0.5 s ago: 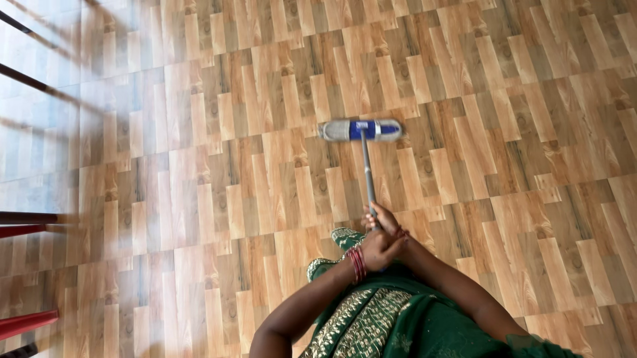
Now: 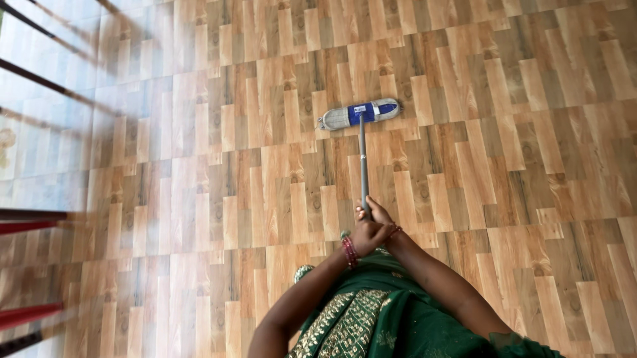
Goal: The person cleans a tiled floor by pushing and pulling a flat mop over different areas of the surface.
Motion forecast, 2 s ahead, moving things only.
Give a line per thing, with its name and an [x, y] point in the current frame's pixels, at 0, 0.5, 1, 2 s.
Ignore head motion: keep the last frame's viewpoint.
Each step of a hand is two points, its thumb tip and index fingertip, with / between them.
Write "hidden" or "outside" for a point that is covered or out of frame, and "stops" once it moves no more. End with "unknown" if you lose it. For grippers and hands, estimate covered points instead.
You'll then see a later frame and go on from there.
flat mop with blue head and gray handle: [361, 129] [370, 118] [357, 73] [341, 12]
left hand: [389, 227]/[387, 237] [400, 213]/[395, 230] [396, 148]/[391, 163] [378, 72]/[376, 85]
right hand: [368, 196]/[359, 202] [370, 190]/[358, 196] [370, 138]/[357, 144] [357, 83]/[347, 91]

